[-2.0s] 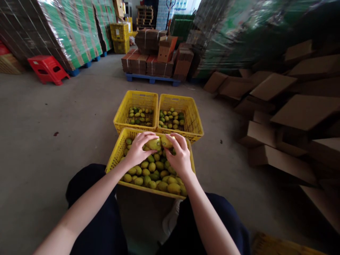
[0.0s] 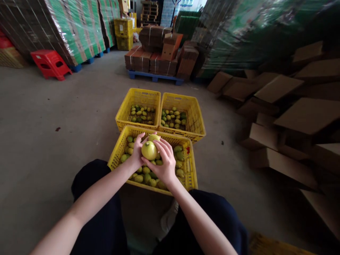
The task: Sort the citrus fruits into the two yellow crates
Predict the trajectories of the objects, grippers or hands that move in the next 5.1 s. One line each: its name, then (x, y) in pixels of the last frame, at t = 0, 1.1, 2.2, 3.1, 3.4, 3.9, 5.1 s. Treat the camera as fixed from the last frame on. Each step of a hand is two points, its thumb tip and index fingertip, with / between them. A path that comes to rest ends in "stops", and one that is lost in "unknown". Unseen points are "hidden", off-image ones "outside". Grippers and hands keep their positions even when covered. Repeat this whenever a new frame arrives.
large yellow-green lemon: (149, 150) (160, 148) (164, 149) (166, 153) stops
small yellow lemon: (154, 138) (145, 143) (152, 143) (149, 142) (148, 143) stops
left hand: (145, 133)/(156, 132) (141, 129)/(151, 138) (151, 134)/(156, 141) (147, 134)/(152, 136) (149, 132)/(149, 136) (148, 135)/(150, 139) (150, 136)/(152, 138)
right hand: (144, 157)/(152, 141) (155, 153)/(163, 143) (165, 141)/(162, 144) (168, 142)/(165, 143) (171, 141)/(168, 144) (169, 141)/(164, 143) (170, 145)/(166, 143)

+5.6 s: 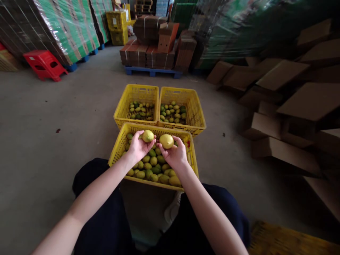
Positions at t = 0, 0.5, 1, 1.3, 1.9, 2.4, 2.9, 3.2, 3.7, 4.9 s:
large yellow-green lemon: (166, 141) (167, 142) (167, 141) (172, 134) (172, 136) (171, 136) (170, 135) (171, 135) (171, 138) (166, 141)
small yellow lemon: (148, 136) (150, 136) (151, 135) (154, 134) (156, 136) (156, 135) (155, 134) (155, 134) (155, 135) (152, 139)
left hand: (144, 131)/(151, 132) (147, 132)/(155, 137) (149, 128)/(154, 136) (157, 140)/(155, 128) (157, 142)/(159, 130) (161, 143)/(158, 128) (162, 144)/(157, 128) (162, 144)/(157, 128) (162, 142)/(156, 129) (152, 125)/(154, 142)
right hand: (171, 137)/(165, 136) (171, 137)/(163, 137) (171, 134)/(165, 137) (166, 138)/(174, 128) (169, 139)/(174, 129) (167, 139)/(175, 129) (166, 140)/(173, 129) (165, 140)/(174, 128) (167, 136)/(170, 133) (169, 133)/(160, 138)

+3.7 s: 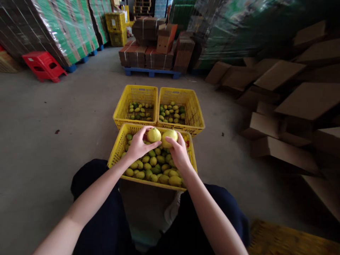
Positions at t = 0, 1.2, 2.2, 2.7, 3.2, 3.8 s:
large yellow-green lemon: (169, 138) (164, 141) (168, 133) (171, 134) (168, 134) (163, 135)
left hand: (161, 142)/(155, 129) (150, 126)/(153, 142) (158, 140)/(151, 127) (156, 144)/(153, 128) (152, 137)/(149, 125) (150, 130)/(150, 128)
right hand: (166, 136)/(168, 133) (167, 133)/(159, 138) (162, 139)/(172, 129) (166, 140)/(175, 130) (163, 141)/(172, 128) (166, 135)/(166, 132)

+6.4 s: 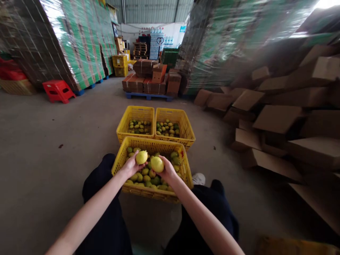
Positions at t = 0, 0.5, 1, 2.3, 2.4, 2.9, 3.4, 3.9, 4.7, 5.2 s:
large yellow-green lemon: (157, 164) (164, 158) (167, 162) (157, 163) (168, 140) hidden hidden hidden hidden hidden
small yellow lemon: (141, 157) (147, 149) hidden hidden hidden hidden hidden hidden hidden hidden
round golden-yellow lemon: hidden hidden hidden hidden hidden hidden hidden (132, 163) (175, 158) (172, 159)
left hand: (139, 151)/(146, 152) (145, 142)/(149, 143) unknown
right hand: (158, 156)/(154, 157) (168, 150)/(160, 151) (169, 154)/(165, 155) (160, 151)/(158, 152) (172, 137)/(169, 137) (165, 156)/(165, 154) (162, 154)/(163, 152) (168, 151)/(168, 153) (177, 151)/(174, 151) (174, 151)/(171, 152)

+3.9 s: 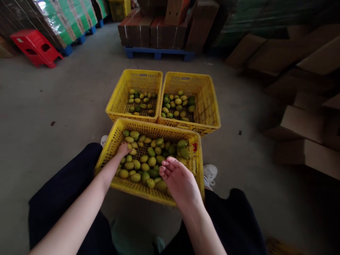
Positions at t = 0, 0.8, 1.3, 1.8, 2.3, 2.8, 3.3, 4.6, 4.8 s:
round golden-yellow lemon: (129, 147) (181, 170) (175, 170) (174, 168) (163, 169) (155, 168) (154, 161) (157, 156) (159, 156)
pale green oval lemon: hidden hidden hidden (124, 153) (133, 146) (135, 163) (138, 154) (133, 149) (135, 150)
left hand: (131, 151)/(127, 145) (143, 152)/(145, 140) unknown
right hand: (170, 159)/(170, 161) (187, 158)/(181, 156) (180, 157)/(176, 156) (178, 156)/(175, 157) (170, 152)/(159, 155) (161, 155)/(156, 156) (160, 152)/(157, 148) (167, 142)/(160, 148) (162, 144)/(159, 147)

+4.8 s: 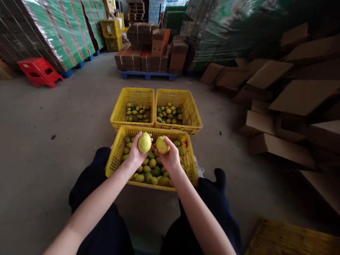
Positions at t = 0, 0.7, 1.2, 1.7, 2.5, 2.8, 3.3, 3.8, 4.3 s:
round golden-yellow lemon: (163, 145) (163, 147) (163, 148) (165, 147) (165, 151) (165, 154) (165, 151) (162, 142) (161, 140)
left hand: (142, 131)/(149, 134) (139, 132)/(141, 135) (142, 134)/(151, 133) (141, 131)/(145, 135) (141, 130)/(147, 133) (143, 133)/(148, 142) (144, 132)/(152, 133) (141, 134)/(149, 128) (141, 134)/(147, 127)
right hand: (164, 135)/(162, 138) (166, 136)/(161, 138) (170, 133)/(160, 140) (168, 134)/(165, 139) (169, 138)/(164, 142) (172, 136)/(164, 146) (172, 136)/(165, 140) (168, 140)/(166, 135) (166, 138)/(164, 135)

